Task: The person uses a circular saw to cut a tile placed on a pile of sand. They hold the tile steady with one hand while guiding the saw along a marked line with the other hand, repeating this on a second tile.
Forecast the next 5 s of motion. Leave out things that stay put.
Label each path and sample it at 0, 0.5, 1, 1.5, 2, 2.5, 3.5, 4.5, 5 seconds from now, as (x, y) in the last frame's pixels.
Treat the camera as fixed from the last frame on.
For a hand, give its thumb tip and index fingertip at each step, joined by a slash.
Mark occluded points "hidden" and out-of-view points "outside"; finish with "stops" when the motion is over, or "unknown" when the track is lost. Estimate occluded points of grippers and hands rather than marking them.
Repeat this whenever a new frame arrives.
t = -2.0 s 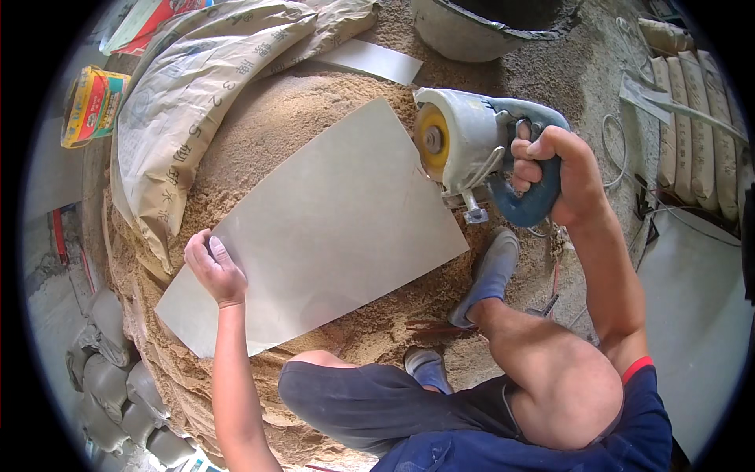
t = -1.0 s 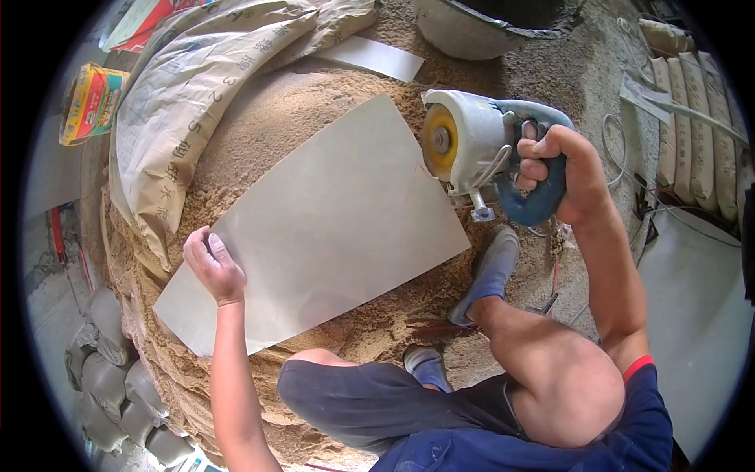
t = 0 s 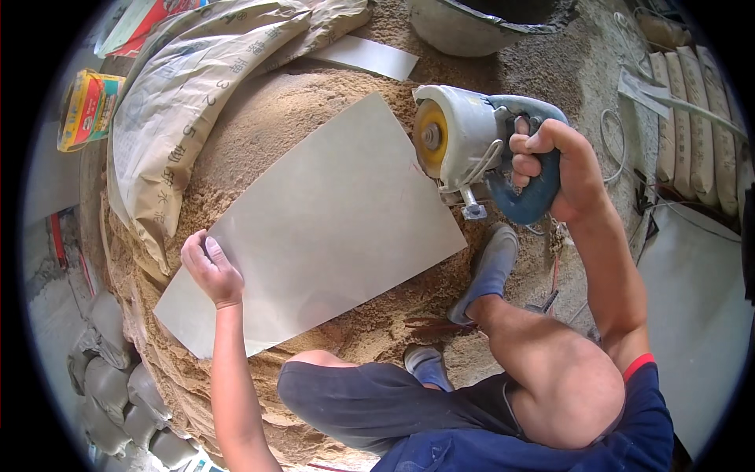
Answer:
circular saw with blue handle: (478, 145) (479, 140) (474, 134) (474, 135) (477, 141) (472, 138) (472, 135) (468, 124) (467, 126)
right hand: (534, 141)/(531, 138) (534, 137)/(533, 133) (533, 133)/(528, 127) (536, 137)/(529, 129) (539, 141)/(530, 130) (534, 136)/(524, 127) (533, 132)/(524, 125) (528, 115)/(523, 112) (526, 117)/(522, 114)

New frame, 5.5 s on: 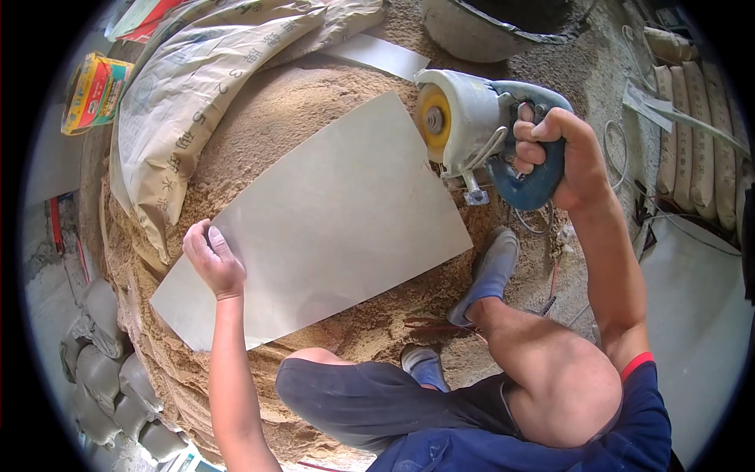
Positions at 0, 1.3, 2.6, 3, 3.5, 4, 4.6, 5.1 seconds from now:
circular saw with blue handle: (481, 132) (484, 145) (593, 211) stops
large light grey tile: (324, 223) (323, 225) (303, 232) (315, 259) hidden hidden hidden hidden
left hand: (213, 229)/(207, 221) (210, 230)/(205, 223) (208, 223)/(202, 222) (215, 219)/(211, 233) (76, 378)/(100, 402) unknown
right hand: (541, 130)/(535, 123) (544, 140)/(537, 132) (535, 194)/(527, 181) (432, 282)/(414, 277) unknown

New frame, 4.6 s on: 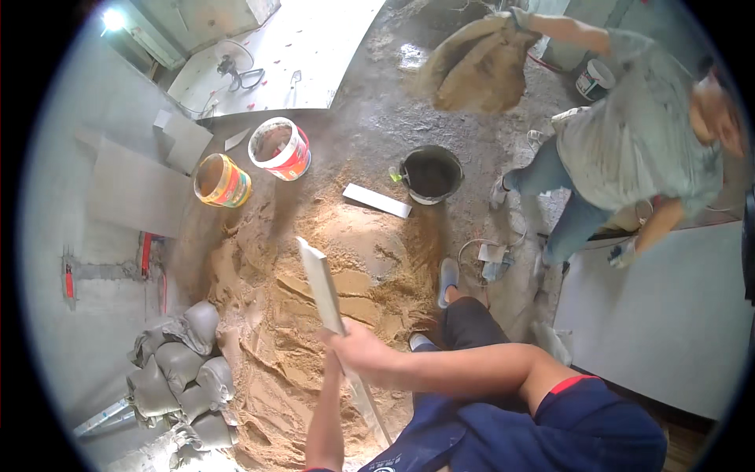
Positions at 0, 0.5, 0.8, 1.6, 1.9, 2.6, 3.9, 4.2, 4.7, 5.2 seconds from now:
large light grey tile: (336, 324) (292, 250) (303, 261) (334, 262) (342, 240) (310, 139) (281, 17) (285, 5) outside outside
dark mortar bucket: (432, 175) (432, 175) (432, 175) (435, 180) (435, 197) (496, 162) (418, 25) (404, 9) (394, 6) outside
left hand: (324, 333)/(343, 344) (347, 263)/(354, 281) (353, 235)/(354, 244) (348, 278)/(361, 286) (369, 253)/(381, 260) (322, 146)/(330, 149) (291, 18)/(295, 18) (291, 6)/(294, 5) outside outside
right hand: (315, 327)/(321, 330) (291, 290)/(292, 240) (367, 258)/(367, 221) (448, 170)/(456, 156) (436, 185)/(443, 192) (498, 147)/(497, 154) (423, 10)/(423, 10) outside outside outside

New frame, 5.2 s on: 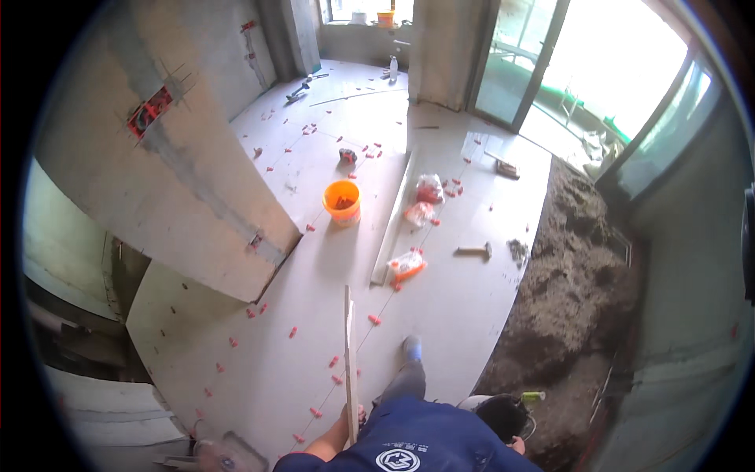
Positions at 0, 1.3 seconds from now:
large light grey tile: (352, 366) (370, 187)
dark mortar bucket: (498, 418) (494, 198)
left hand: (351, 388)/(356, 405) (361, 190)/(374, 201)
right hand: (515, 433)/(513, 438) (521, 191)/(518, 195)

